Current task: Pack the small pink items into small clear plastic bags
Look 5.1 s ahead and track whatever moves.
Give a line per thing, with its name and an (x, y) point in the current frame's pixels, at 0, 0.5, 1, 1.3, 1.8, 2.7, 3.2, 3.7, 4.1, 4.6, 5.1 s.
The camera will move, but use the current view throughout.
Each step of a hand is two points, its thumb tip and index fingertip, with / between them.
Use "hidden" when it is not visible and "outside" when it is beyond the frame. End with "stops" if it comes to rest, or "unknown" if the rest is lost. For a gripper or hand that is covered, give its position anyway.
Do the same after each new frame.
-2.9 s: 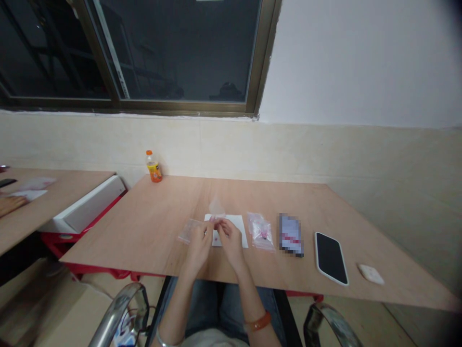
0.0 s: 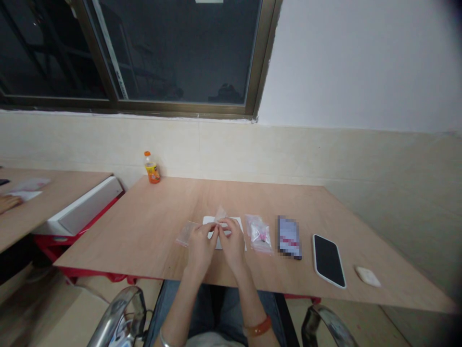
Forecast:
small clear plastic bag: (220, 215) (216, 233) (218, 237) (214, 238) (198, 229) (203, 235) (207, 233) (205, 230) (208, 237) stops
left hand: (217, 228)/(220, 227) (212, 243)/(217, 219) (213, 248)/(220, 226) (213, 245)/(218, 228) (203, 232)/(200, 221) (208, 240)/(205, 225) (213, 236)/(210, 221) (209, 233)/(208, 217) (214, 237)/(212, 226) (216, 241)/(216, 228) (212, 239)/(210, 225)
right hand: (221, 227)/(218, 224) (218, 238)/(217, 223) (214, 245)/(213, 229) (219, 233)/(215, 229) (217, 238)/(215, 231) (225, 224)/(225, 222) (226, 228)/(225, 218) (223, 238)/(220, 231) (233, 224)/(232, 219) (222, 225)/(221, 219) (221, 234)/(218, 226)

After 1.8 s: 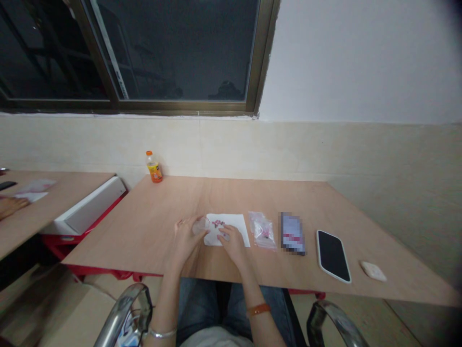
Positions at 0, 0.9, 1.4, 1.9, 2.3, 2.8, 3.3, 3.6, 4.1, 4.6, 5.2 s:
small clear plastic bag: (201, 227) (206, 231) (210, 229) (208, 227) (211, 233) stops
left hand: (206, 229)/(203, 218) (211, 237)/(208, 222) (216, 233)/(213, 218) (212, 229)/(211, 214) (217, 234)/(215, 223) (220, 237)/(219, 224) (216, 235)/(213, 222) (214, 237)/(212, 220) (213, 237)/(211, 220) (214, 238)/(212, 222) (216, 239)/(216, 223)
right hand: (221, 235)/(218, 228) (228, 221)/(228, 219) (229, 225)/(228, 215) (227, 235)/(223, 228) (236, 220)/(234, 216) (225, 221)/(224, 215) (224, 231)/(221, 223) (221, 236)/(219, 224) (225, 234)/(220, 228) (225, 226)/(223, 224) (222, 222)/(219, 218)

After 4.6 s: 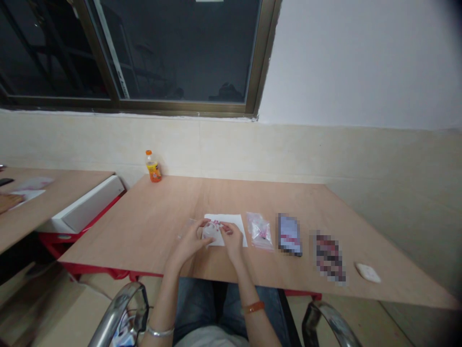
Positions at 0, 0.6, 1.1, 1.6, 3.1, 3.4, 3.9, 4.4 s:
small clear plastic bag: (209, 232) (210, 234) (208, 233) (209, 233) (200, 226) (199, 228) (208, 234) (207, 231)
left hand: (212, 238)/(210, 222) (214, 239)/(214, 224) (213, 236)/(211, 223) (212, 239)/(211, 223) (206, 231)/(203, 216) (207, 234)/(204, 217) (211, 242)/(212, 224) (207, 239)/(207, 221)
right hand: (223, 227)/(221, 224) (220, 223)/(217, 218) (216, 236)/(211, 231) (219, 237)/(215, 227) (219, 235)/(216, 230) (219, 234)/(215, 235) (217, 223)/(214, 221) (217, 229)/(214, 226)

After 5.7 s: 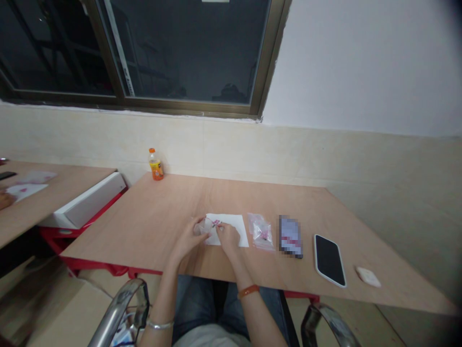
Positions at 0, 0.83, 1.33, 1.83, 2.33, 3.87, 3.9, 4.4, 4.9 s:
small clear plastic bag: (201, 228) (206, 230) (203, 225) (202, 224) (203, 224) (211, 227) stops
bunch of small pink items: (216, 223) (216, 223) (216, 223) (217, 222) (218, 222) (216, 207) (216, 208) hidden hidden
left hand: (209, 234)/(207, 219) (211, 234)/(208, 218) (208, 230)/(206, 215) (209, 229)/(206, 216) (210, 229)/(208, 216) (215, 228)/(211, 214) stops
right hand: (219, 226)/(218, 227) (222, 215)/(220, 209) (218, 223)/(219, 218) unknown

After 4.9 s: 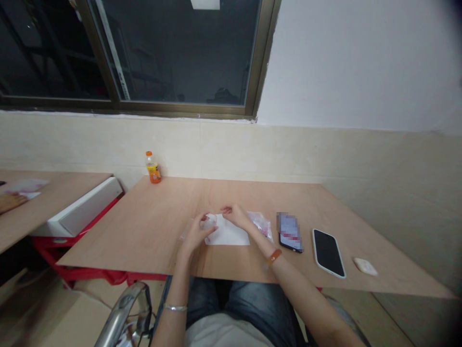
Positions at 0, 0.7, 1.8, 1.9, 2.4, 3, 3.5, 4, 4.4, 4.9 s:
small clear plastic bag: (209, 226) (212, 224) (230, 228) (231, 226) (234, 226) (234, 225) (236, 226) (236, 227) (237, 227) (244, 232)
bunch of small pink items: hidden hidden (226, 239) (227, 234) (230, 236) (234, 235) (236, 236) (237, 237) (237, 236) (246, 242)
left hand: (216, 227)/(211, 215) (217, 222)/(211, 210) (221, 211)/(223, 217) (222, 211)/(224, 216) (229, 217)/(228, 216) (226, 215)/(227, 215) (226, 215)/(226, 216) (228, 216)/(228, 219) (226, 215)/(226, 218) (236, 222)/(236, 225)
right hand: (224, 215)/(219, 211) (216, 221)/(213, 222) (238, 212)/(234, 215) (238, 213)/(234, 214) (236, 214)/(233, 215) (234, 216)/(231, 216) (234, 217)/(231, 216) (233, 217)/(232, 217) (238, 214)/(231, 215) (252, 221)/(246, 225)

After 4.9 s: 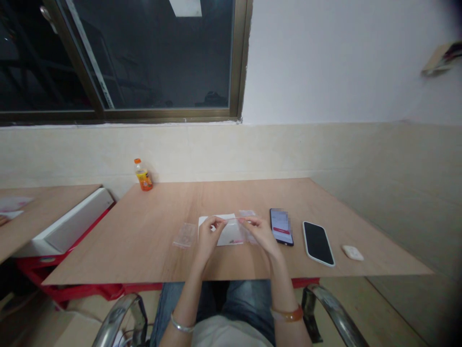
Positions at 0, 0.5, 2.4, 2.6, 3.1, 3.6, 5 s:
small clear plastic bag: (232, 231) (257, 224) (257, 234) stops
small clear plastic bag: (184, 235) (184, 235) (185, 219) (194, 215) (205, 211) (211, 226) (216, 226)
bunch of small pink items: (235, 241) (257, 231) stops
left hand: (226, 222)/(226, 225) (250, 216)/(252, 217) (187, 221)/(188, 227) (197, 218)/(198, 221) (207, 218)/(208, 221) (213, 223)/(213, 221) (215, 223)/(220, 220)
right hand: (241, 220)/(237, 224) (268, 216)/(263, 215) unknown

